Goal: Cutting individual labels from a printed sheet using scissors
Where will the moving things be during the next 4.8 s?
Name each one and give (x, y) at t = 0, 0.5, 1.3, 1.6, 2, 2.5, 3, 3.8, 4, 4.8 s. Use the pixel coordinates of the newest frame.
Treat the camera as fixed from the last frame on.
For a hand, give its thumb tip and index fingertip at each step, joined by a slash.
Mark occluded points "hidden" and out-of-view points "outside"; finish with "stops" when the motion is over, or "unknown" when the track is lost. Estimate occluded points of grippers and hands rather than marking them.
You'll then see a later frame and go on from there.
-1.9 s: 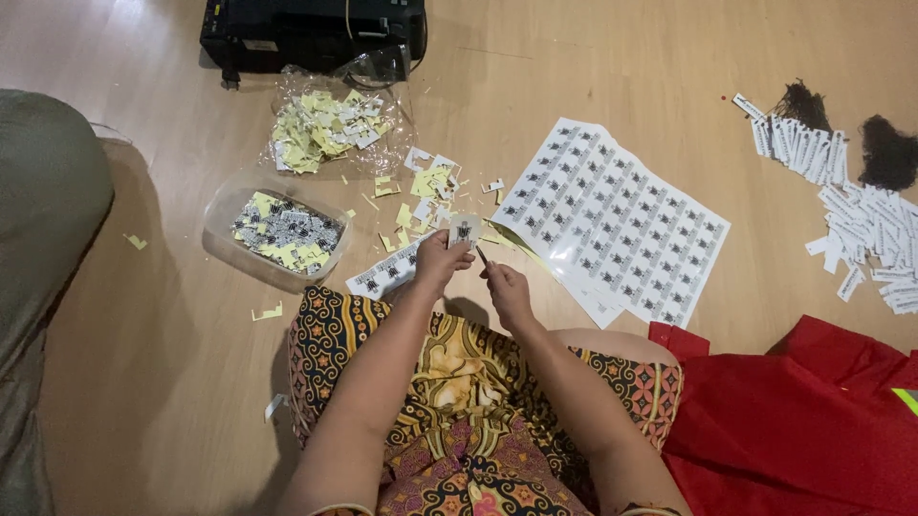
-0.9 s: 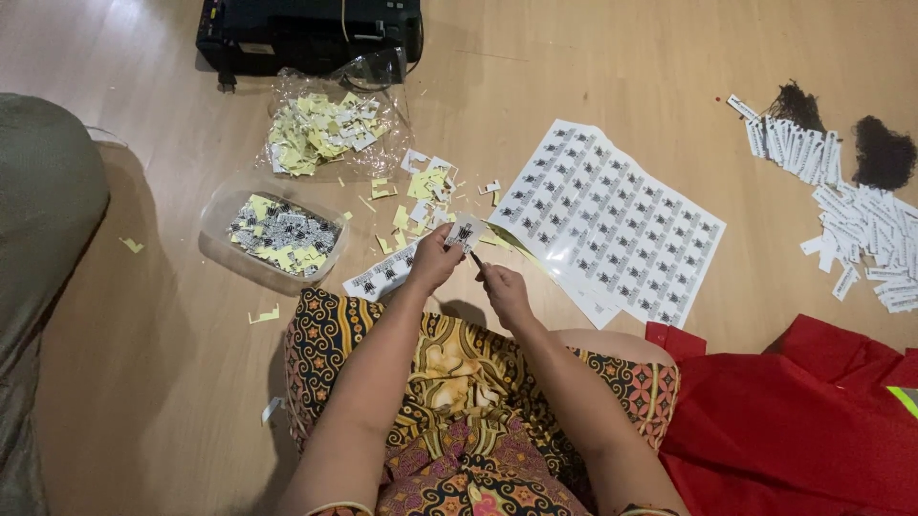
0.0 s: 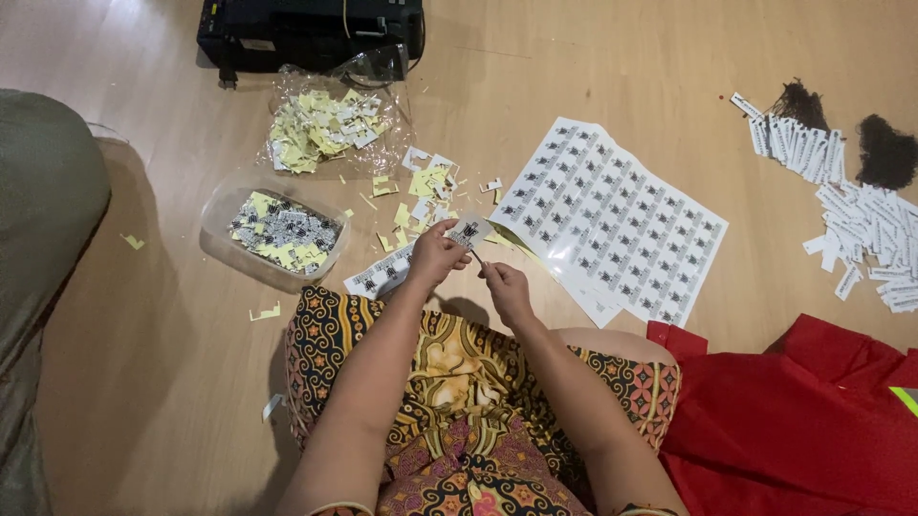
left hand: (463, 251)/(454, 223) (463, 251)/(453, 225) (459, 244)/(460, 242) (461, 247)/(459, 241) (465, 249)/(462, 242) (469, 255)/(467, 255) (480, 260)/(472, 260) (475, 263)/(468, 261) (469, 250)/(463, 253) (464, 247)/(461, 235)

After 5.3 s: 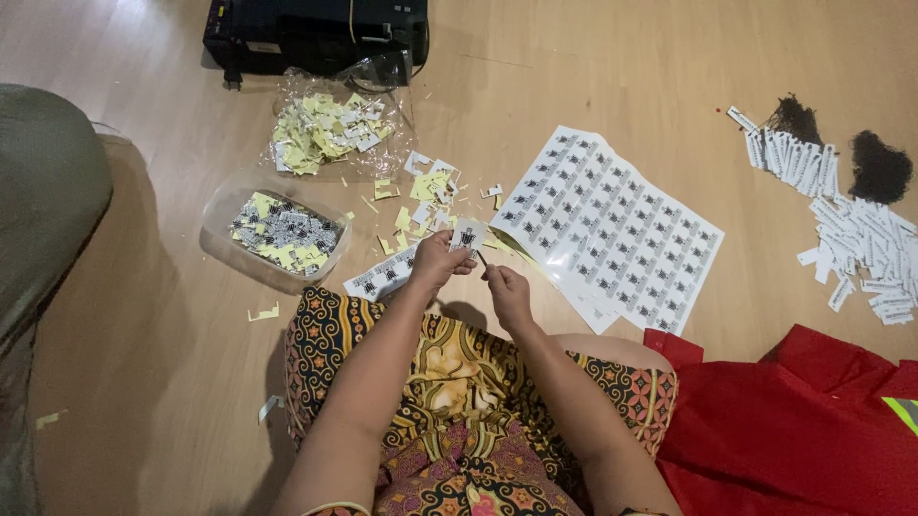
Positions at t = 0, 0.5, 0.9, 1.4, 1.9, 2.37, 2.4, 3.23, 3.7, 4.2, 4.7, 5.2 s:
left hand: (465, 252)/(462, 238) (465, 249)/(459, 232) (464, 250)/(462, 235) (468, 252)/(460, 232) (467, 253)/(459, 227) (465, 253)/(458, 229) (465, 254)/(458, 229) (465, 255)/(460, 232) (463, 254)/(465, 241) (454, 243)/(456, 240) (464, 249)/(464, 247) (484, 268)/(471, 277)

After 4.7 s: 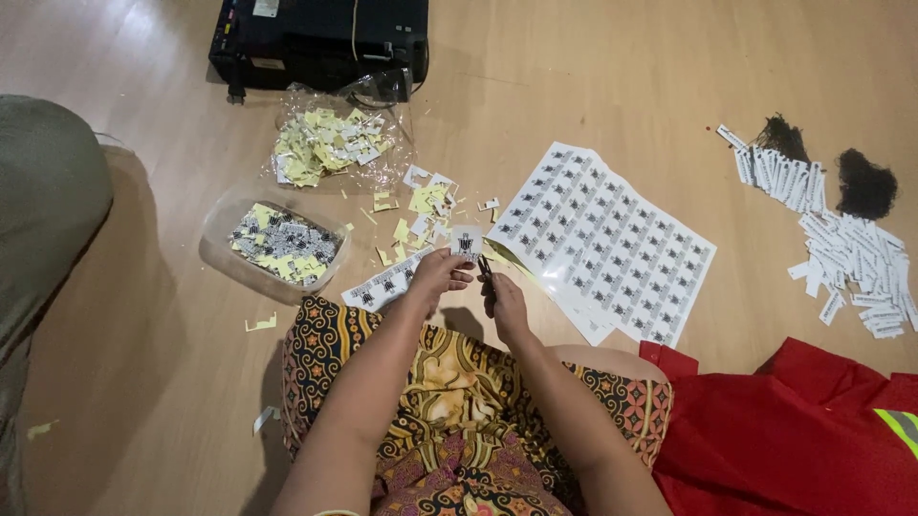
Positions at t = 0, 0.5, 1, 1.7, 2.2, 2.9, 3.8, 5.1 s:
small printed paper label: (466, 242) (477, 259) (472, 267) (468, 258) stops
left hand: (461, 260)/(461, 258) (481, 278)/(469, 287) (468, 271)/(463, 270) (465, 267)/(460, 259) (465, 265)/(461, 258) (467, 266)/(462, 260) (460, 260)/(456, 252) (465, 262)/(459, 252)

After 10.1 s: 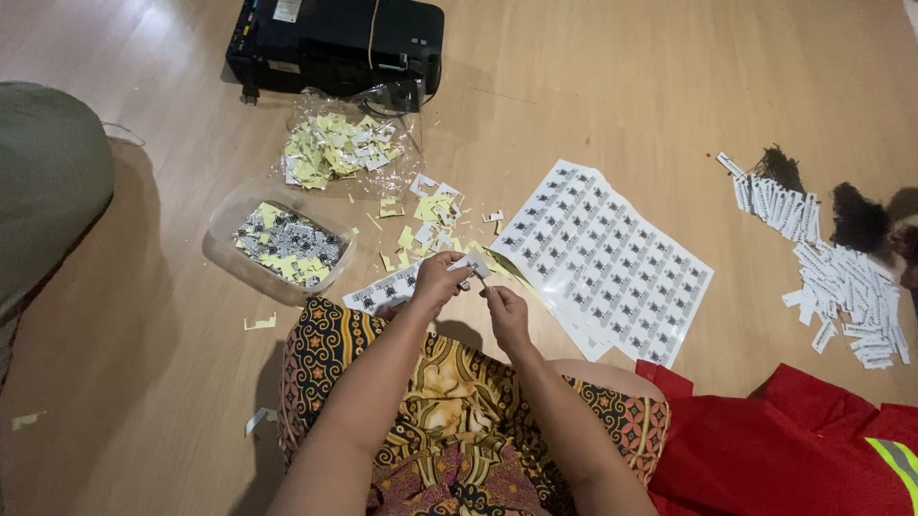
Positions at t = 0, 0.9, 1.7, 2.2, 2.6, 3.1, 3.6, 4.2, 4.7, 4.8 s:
small printed paper label: (470, 268) (472, 271) (480, 274) (484, 272) (486, 273) (488, 275) (489, 275) (490, 277) (480, 273) (477, 271)
left hand: (465, 272)/(464, 261) (466, 269)/(464, 266) (473, 277)/(467, 280) (477, 281)/(472, 287) (481, 281)/(474, 289) (485, 282)/(476, 291) (485, 283)/(476, 292) (486, 285)/(476, 293) (474, 269)/(468, 272) (468, 265)/(467, 265)

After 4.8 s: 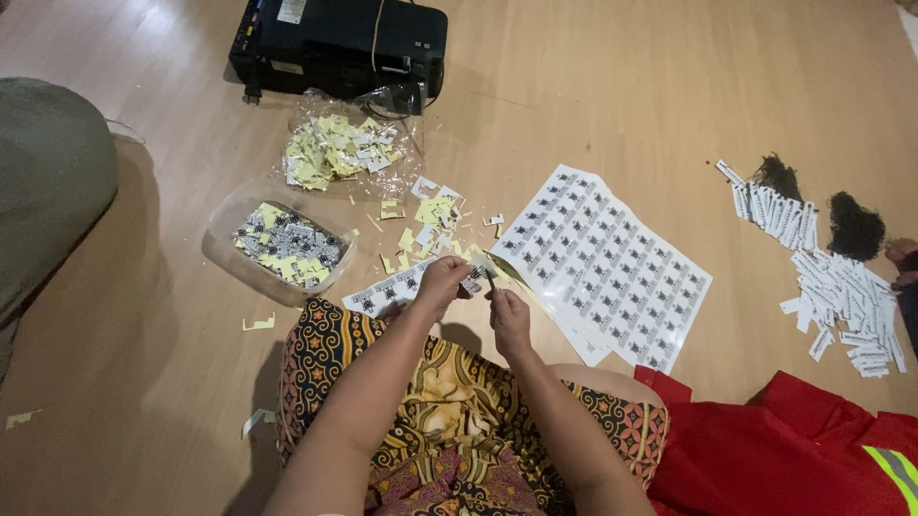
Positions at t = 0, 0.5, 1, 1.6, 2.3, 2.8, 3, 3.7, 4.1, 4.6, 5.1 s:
left hand: (469, 267)/(468, 267) (473, 275)/(470, 267) (474, 272)/(472, 267) (472, 274)/(471, 266) (473, 275)/(473, 266) (470, 276)/(470, 261) (470, 276)/(470, 263) (470, 278)/(470, 263) (468, 265)/(463, 256) (468, 276)/(461, 253) (461, 277)/(459, 248)

